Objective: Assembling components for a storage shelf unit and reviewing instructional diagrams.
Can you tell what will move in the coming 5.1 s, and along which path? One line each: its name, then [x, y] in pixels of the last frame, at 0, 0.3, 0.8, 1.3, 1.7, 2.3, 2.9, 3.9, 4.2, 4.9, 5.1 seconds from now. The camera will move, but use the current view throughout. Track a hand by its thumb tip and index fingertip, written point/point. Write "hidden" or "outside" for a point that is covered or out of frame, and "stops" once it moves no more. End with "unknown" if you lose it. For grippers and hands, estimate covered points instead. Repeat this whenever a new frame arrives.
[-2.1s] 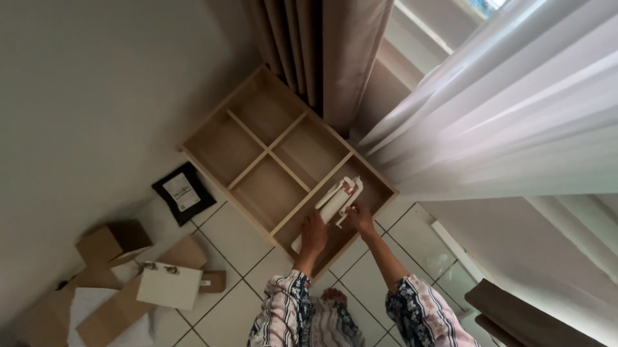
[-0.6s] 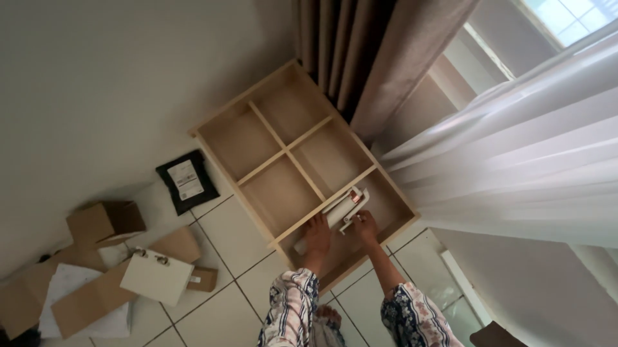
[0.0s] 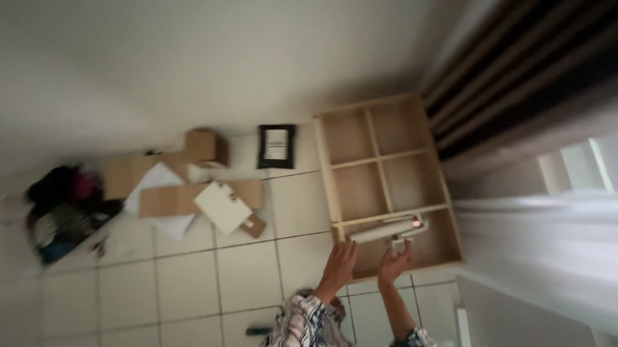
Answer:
white door panel with hinges: [223, 207] [223, 207] [223, 207] [223, 207] [223, 207] [209, 243] [209, 227] [334, 162] [355, 162] [360, 159] [357, 165]
left hand: [348, 259]/[355, 241] [279, 265]/[270, 252] [210, 308]/[198, 305] [187, 301]/[180, 298] [198, 281]/[197, 278] [208, 265]/[209, 264] [207, 262]/[208, 254] [347, 199]/[349, 194] [345, 183]/[346, 184] [346, 173]/[344, 166] [347, 181]/[344, 181]
right hand: [389, 246]/[405, 239] [333, 245]/[338, 232] [257, 251]/[257, 243] [246, 247]/[247, 242] [252, 248]/[255, 241] [239, 250]/[242, 243] [244, 242]/[245, 236] [335, 215]/[345, 199] [335, 213]/[340, 184] [384, 175]/[389, 169] [382, 177]/[387, 171]

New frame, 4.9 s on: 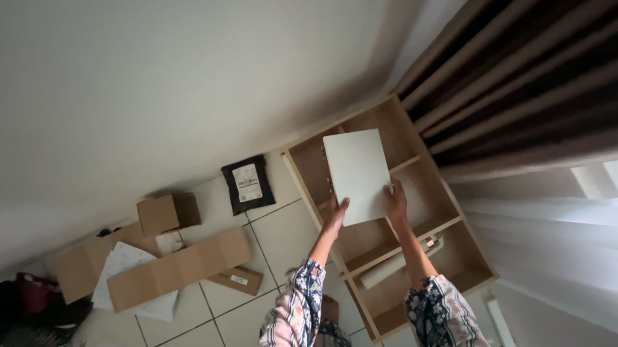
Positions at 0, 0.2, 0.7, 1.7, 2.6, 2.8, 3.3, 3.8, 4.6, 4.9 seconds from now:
white door panel with hinges: [358, 176] [357, 183] [346, 187] [343, 185] [359, 186] stops
long creased cardboard strip: [180, 269] [180, 269] [180, 269] [180, 269] [180, 269] [180, 269] [186, 289] [180, 316] [358, 210] [407, 214]
left hand: [350, 197]/[343, 188] [350, 203]/[346, 203] [341, 211]/[338, 214] [346, 225]/[341, 222] [213, 325]/[222, 323] [209, 340]/[215, 336] outside/[210, 342] outside/[168, 346] [344, 236]/[341, 233] [391, 229]/[390, 228]
right hand: [385, 186]/[388, 178] [384, 190]/[388, 181] [373, 192]/[380, 183] [370, 190]/[376, 182] [252, 272]/[253, 261] [254, 272]/[258, 263] [250, 285]/[248, 283] [263, 304]/[260, 299] [430, 316]/[424, 306] [456, 328]/[453, 318]

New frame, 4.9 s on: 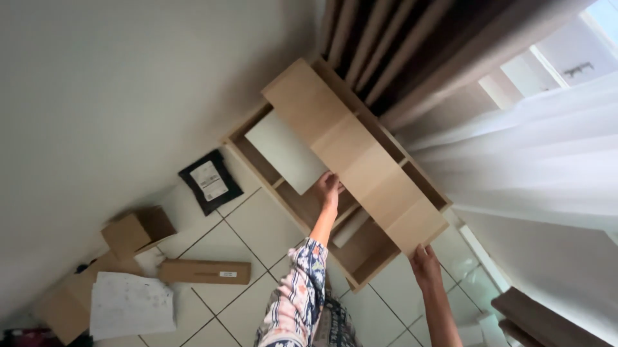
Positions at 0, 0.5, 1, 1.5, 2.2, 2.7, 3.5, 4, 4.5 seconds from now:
long creased cardboard strip: [354, 156] [365, 148] [367, 145] [366, 141] [367, 125] stops
narrow cardboard box with label: [205, 272] [205, 272] [205, 272] [205, 272] [205, 272] [205, 272] [205, 272] [205, 272] [237, 250]
left hand: [337, 173]/[337, 173] [346, 163]/[349, 159] [350, 163]/[348, 158] [359, 163]/[351, 158] [359, 163]/[356, 159] [313, 184]/[313, 177] [196, 309]/[193, 307] [194, 323]/[196, 321] [199, 313]/[202, 309]
right hand: [421, 243]/[419, 236] [431, 230]/[428, 224] [434, 223]/[431, 229] [431, 220]/[428, 227] [430, 216]/[430, 223] [402, 202]/[418, 200] [212, 286]/[205, 259] [218, 297]/[203, 267] [222, 290]/[213, 271]

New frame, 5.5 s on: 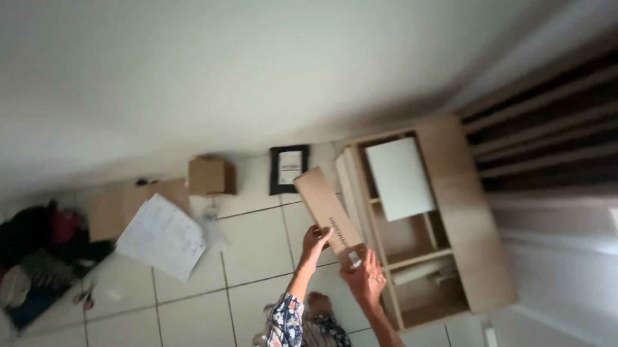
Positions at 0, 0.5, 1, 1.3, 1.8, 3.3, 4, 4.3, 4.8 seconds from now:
narrow cardboard box with label: [330, 217] [396, 194] [405, 185] [411, 182] [417, 182] hidden hidden hidden hidden
stack of instruction sheets: [162, 237] [162, 237] [162, 237] [162, 237] [162, 237] [162, 237] [162, 237] [166, 268] [167, 270]
left hand: [331, 228]/[327, 224] [398, 225]/[382, 209] [399, 224]/[393, 213] [387, 225]/[383, 218] [358, 227]/[356, 220] [166, 325]/[173, 314] [140, 320]/[146, 313] [156, 309]/[161, 310] [169, 299]/[174, 309]
right hand: [344, 270]/[363, 246] [398, 244]/[427, 225] [406, 222]/[431, 208] [407, 221]/[430, 205] [413, 220]/[436, 206] [190, 260]/[188, 246] [191, 259]/[193, 243] [198, 251]/[197, 235] [181, 257]/[185, 250]

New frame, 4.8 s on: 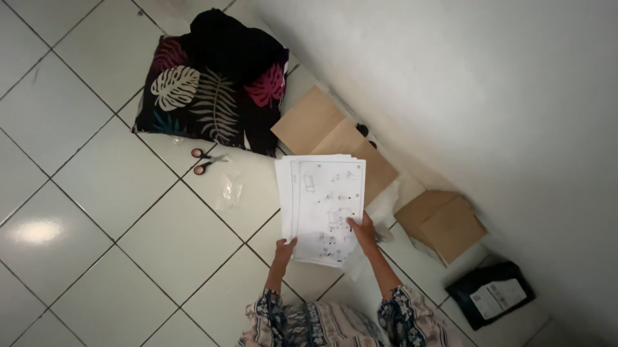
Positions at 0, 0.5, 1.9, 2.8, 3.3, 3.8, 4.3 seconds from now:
stack of instruction sheets: [322, 208] [316, 212] [355, 173] [368, 248] outside outside outside
wide folded cardboard sheet: [334, 141] [334, 141] [318, 122] [352, 159] [585, 283] outside outside
left hand: [298, 235]/[283, 238] [265, 222]/[280, 224] [331, 191]/[332, 190] [337, 260]/[331, 256] outside/[445, 336] outside outside
right hand: [347, 218]/[352, 212] [338, 229]/[342, 218] [379, 170]/[391, 152] [400, 259]/[414, 239] outside outside outside

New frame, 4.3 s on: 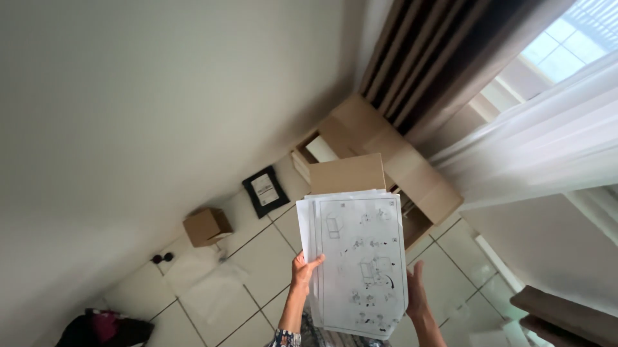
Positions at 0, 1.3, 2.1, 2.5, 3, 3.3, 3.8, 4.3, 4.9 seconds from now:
stack of instruction sheets: [353, 263] [428, 252] [402, 206] [394, 202] [387, 171] [385, 169] [385, 166] [382, 167] [378, 169]
wide folded cardboard sheet: [348, 176] [450, 173] [378, 141] [364, 145] [357, 123] [353, 121] stops
left hand: [324, 255]/[316, 242] [393, 237]/[392, 236] [379, 212]/[374, 205] [373, 210]/[365, 203] [371, 181]/[360, 178] [370, 175]/[358, 172] [371, 174]/[360, 172] [367, 180]/[357, 184] [364, 184]/[355, 191]
right hand: [416, 263]/[384, 259] [467, 280]/[472, 266] [465, 203]/[437, 211] [429, 202]/[425, 197] [415, 170]/[416, 164] [412, 167]/[414, 158] [412, 165]/[414, 154] [411, 165]/[415, 154] [408, 169]/[408, 160]

